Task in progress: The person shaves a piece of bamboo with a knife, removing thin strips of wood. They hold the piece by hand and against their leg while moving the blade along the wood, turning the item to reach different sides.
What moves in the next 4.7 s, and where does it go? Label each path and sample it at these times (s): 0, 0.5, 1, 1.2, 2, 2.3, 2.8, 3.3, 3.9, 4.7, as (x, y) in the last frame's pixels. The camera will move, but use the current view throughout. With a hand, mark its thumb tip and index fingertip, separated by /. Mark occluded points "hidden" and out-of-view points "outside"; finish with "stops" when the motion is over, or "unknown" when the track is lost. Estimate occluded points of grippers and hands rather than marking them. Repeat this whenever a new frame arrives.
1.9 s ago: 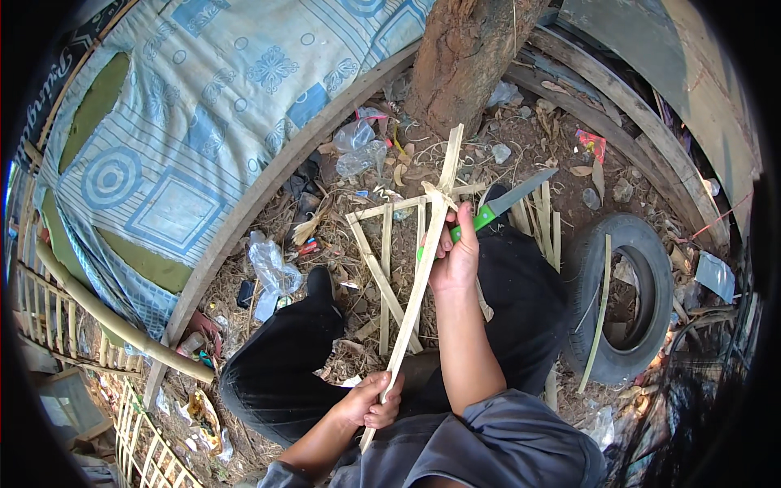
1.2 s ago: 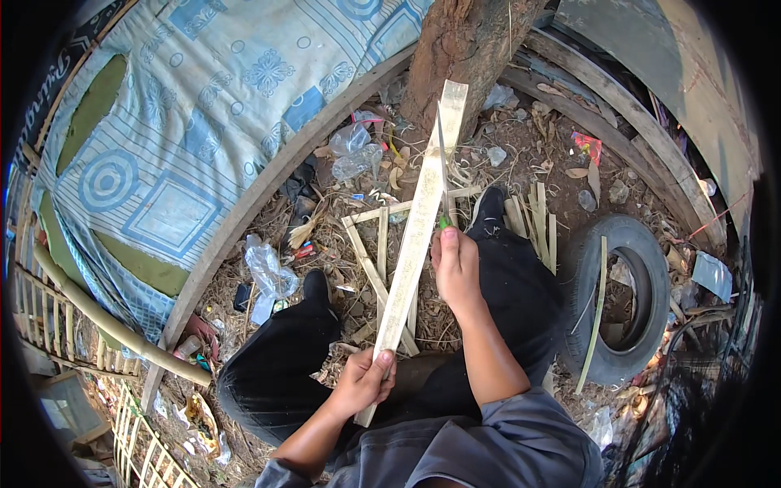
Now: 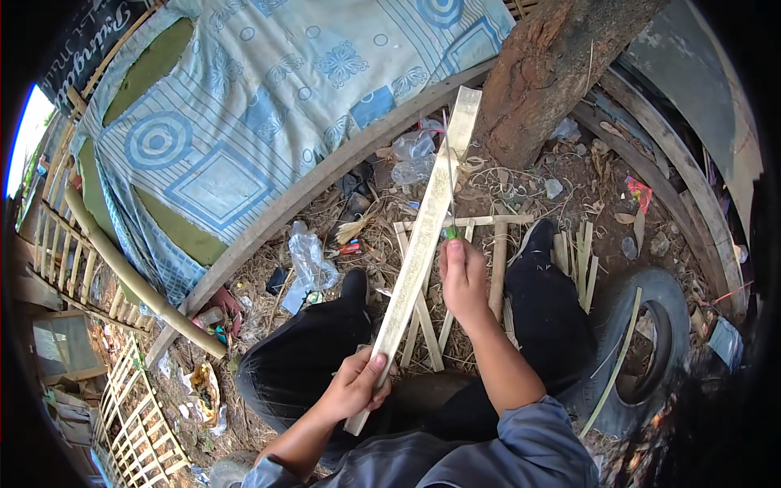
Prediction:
flat bamboo strip with a node: (420, 254) (434, 281) (405, 284) (423, 291) (436, 312) (321, 326) (430, 322) (384, 313) (313, 333) (428, 329)
knife with a green handle: (450, 210) (505, 182) (458, 231) (463, 217) (476, 237) (635, 167) (463, 246) (542, 250) (659, 184) (537, 256)
left hand: (378, 352)/(391, 368) (397, 372)/(400, 392) (374, 366)/(381, 389) (381, 378)/(385, 401) (388, 392)/(388, 415) (324, 389)/(334, 410) (388, 396)/(388, 416) (357, 382)/(364, 403) (309, 393)/(319, 412) (371, 404)/(369, 420)
right hand: (455, 238)/(448, 262) (522, 209)/(513, 217) (473, 251)/(478, 257) (470, 231)/(486, 224) (485, 249)/(503, 242) (626, 184)/(620, 201) (479, 256)/(499, 250) (550, 257)/(548, 267) (650, 206)/(642, 226) (489, 272)/(490, 268)

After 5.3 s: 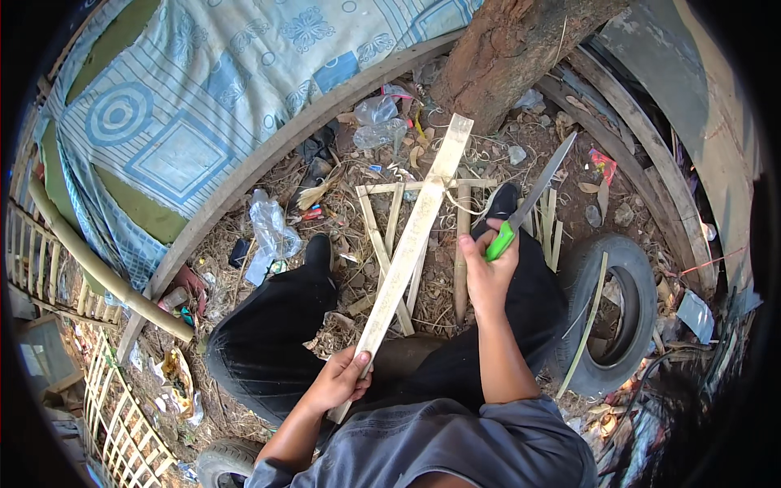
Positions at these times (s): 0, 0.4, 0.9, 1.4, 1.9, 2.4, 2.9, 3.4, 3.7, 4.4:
flat bamboo strip with a node: (406, 262) (432, 237) (439, 227) (354, 182) (401, 178) (489, 179) (401, 193) (413, 211) (430, 232) (427, 238)
knife with a green handle: (527, 205) (465, 215) (476, 173) (429, 243) (432, 141) (433, 205) (478, 154) (525, 121) (545, 142) (540, 149)
left hand: (366, 352)/(370, 370) (388, 340)/(390, 355) (412, 336)/(410, 348) (363, 263)/(369, 279) (385, 277)/(388, 294) (429, 290)/(427, 302) (383, 280)/(392, 301) (378, 310)/(387, 335) (381, 326)/(385, 347) (373, 332)/(375, 354)
right hand: (464, 236)/(479, 235) (465, 231)/(446, 253) (448, 207)/(432, 220) (431, 229)/(421, 249) (436, 164)/(421, 197) (439, 173)/(422, 190) (444, 177)/(436, 181) (459, 123)/(459, 122) (496, 133)/(492, 144) (493, 140)/(497, 153)

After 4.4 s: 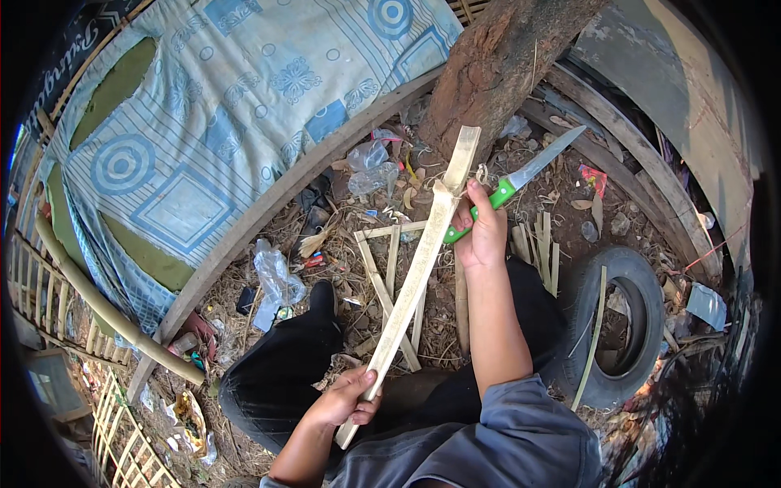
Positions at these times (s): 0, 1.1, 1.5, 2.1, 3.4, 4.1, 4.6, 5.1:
flat bamboo strip with a node: (416, 281) (356, 286) (385, 296) (400, 303) (411, 317) (412, 318) (403, 325) (425, 333)
knife with a green handle: (514, 183) (558, 180) (443, 178) (370, 327) (432, 253) (409, 317) (415, 311) (449, 269)
left hand: (372, 371)/(376, 391) (334, 372)/(346, 390) (359, 381)/(365, 402) (380, 371)/(383, 380) (381, 382)/(375, 383) (382, 384)/(379, 382) (382, 394)/(382, 396) (393, 401)/(394, 409)
right hand: (468, 182)/(473, 193) (523, 186)/(528, 183) (468, 199)/(471, 208) (399, 338)/(417, 332) (445, 269)/(467, 274) (437, 303)/(460, 297) (452, 294)/(476, 289) (469, 287)/(493, 282)

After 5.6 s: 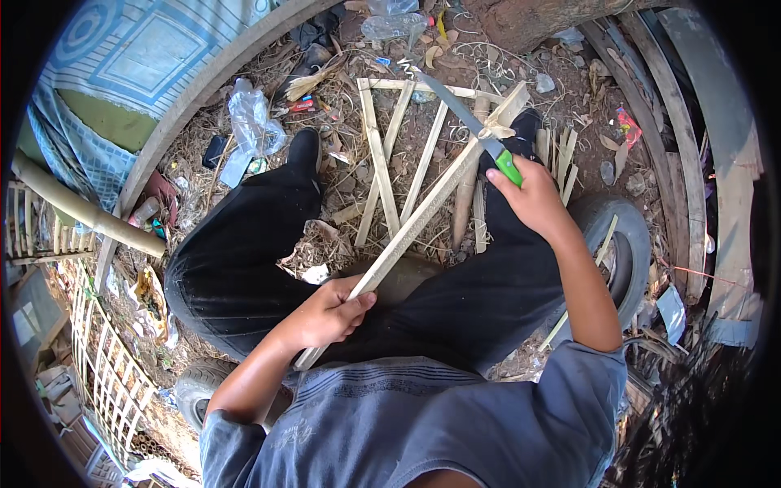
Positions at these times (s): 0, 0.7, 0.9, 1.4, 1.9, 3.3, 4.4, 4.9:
flat bamboo strip with a node: (421, 217) (402, 218) (405, 218) (398, 222) (397, 227) (431, 203) (434, 198) (405, 180)
knife with a green handle: (476, 127) (457, 159) (449, 158) (500, 122) (570, 120) (564, 110) (493, 135) (531, 123)
left hand: (377, 298)/(368, 313) (372, 284)/(363, 304) (372, 289)/(366, 302) (369, 292)/(361, 312) (361, 299)/(358, 305) (341, 298)/(333, 291) (359, 310)/(345, 312) (347, 292)/(338, 300)
right hand: (494, 167)/(515, 175) (477, 194)/(493, 205) (466, 195)/(488, 208) (510, 157)/(516, 167) (542, 148)/(544, 169) (521, 141)/(527, 157) (515, 170)/(536, 178) (552, 159)/(559, 174)

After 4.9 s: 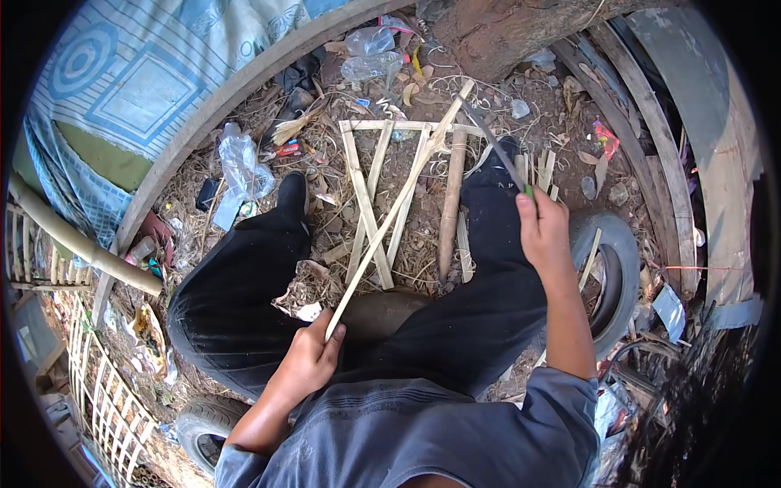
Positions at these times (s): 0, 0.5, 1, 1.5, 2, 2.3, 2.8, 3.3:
flat bamboo strip with a node: (389, 222) (424, 236) (427, 275) (420, 277) (414, 246) (419, 244) (411, 246) (390, 242)
knife with a green handle: (504, 159) (373, 280) (499, 171) (508, 183) (443, 224) (455, 213) (386, 288) (384, 286)
left hand: (341, 327)/(333, 334) (391, 343)/(375, 339) (380, 347)/(367, 335) (383, 348)/(374, 339) (388, 346)/(390, 336) (369, 349)/(367, 361) (379, 317)/(376, 323) (375, 315)/(373, 333)
right hand: (525, 191)/(533, 204) (404, 295)/(432, 292) (508, 210)/(518, 226) (510, 212)/(515, 228) (408, 252)/(405, 260) (423, 232)/(422, 245) (404, 303)/(429, 297) (411, 295)/(428, 295)

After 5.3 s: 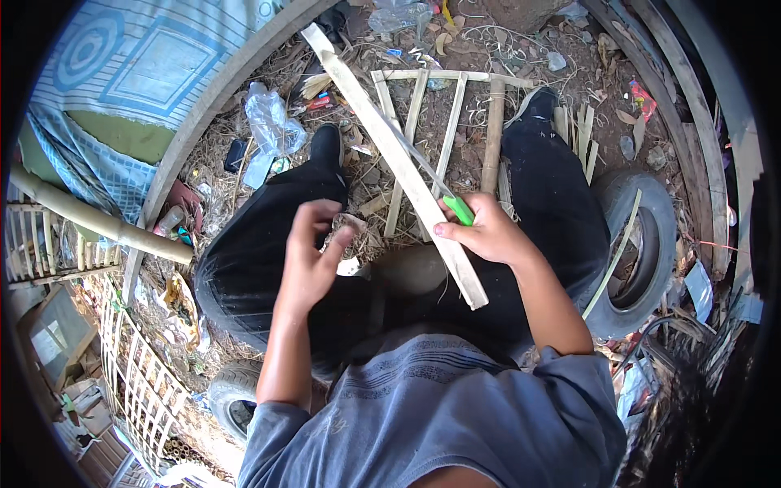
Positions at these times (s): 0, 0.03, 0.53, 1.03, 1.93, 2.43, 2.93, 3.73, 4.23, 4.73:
flat bamboo strip with a node: (400, 165) (397, 162) (380, 232) (473, 210) (449, 182) (431, 169) (432, 192) (424, 197) (434, 198) (447, 212)
knife with a green handle: (434, 179) (438, 185) (457, 230) (533, 140) (514, 114) (573, 105) (426, 199) (452, 165) (436, 212) (472, 190)
left hand: (358, 236)/(351, 214) (332, 223)/(322, 197) (285, 237)/(287, 199) (414, 249)/(390, 268) (411, 251)/(393, 282) (391, 254)/(378, 282) (408, 254)/(397, 268) (393, 268)/(384, 268) (400, 268)/(388, 272) (409, 279)/(390, 281)
right hand: (435, 226)/(437, 221) (439, 229)/(441, 222) (503, 257)/(520, 246) (551, 188)/(570, 147) (532, 156)/(536, 160) (575, 147)/(566, 161) (459, 206)/(476, 198) (478, 184)/(487, 193) (459, 240)/(472, 235) (494, 224)/(493, 226)

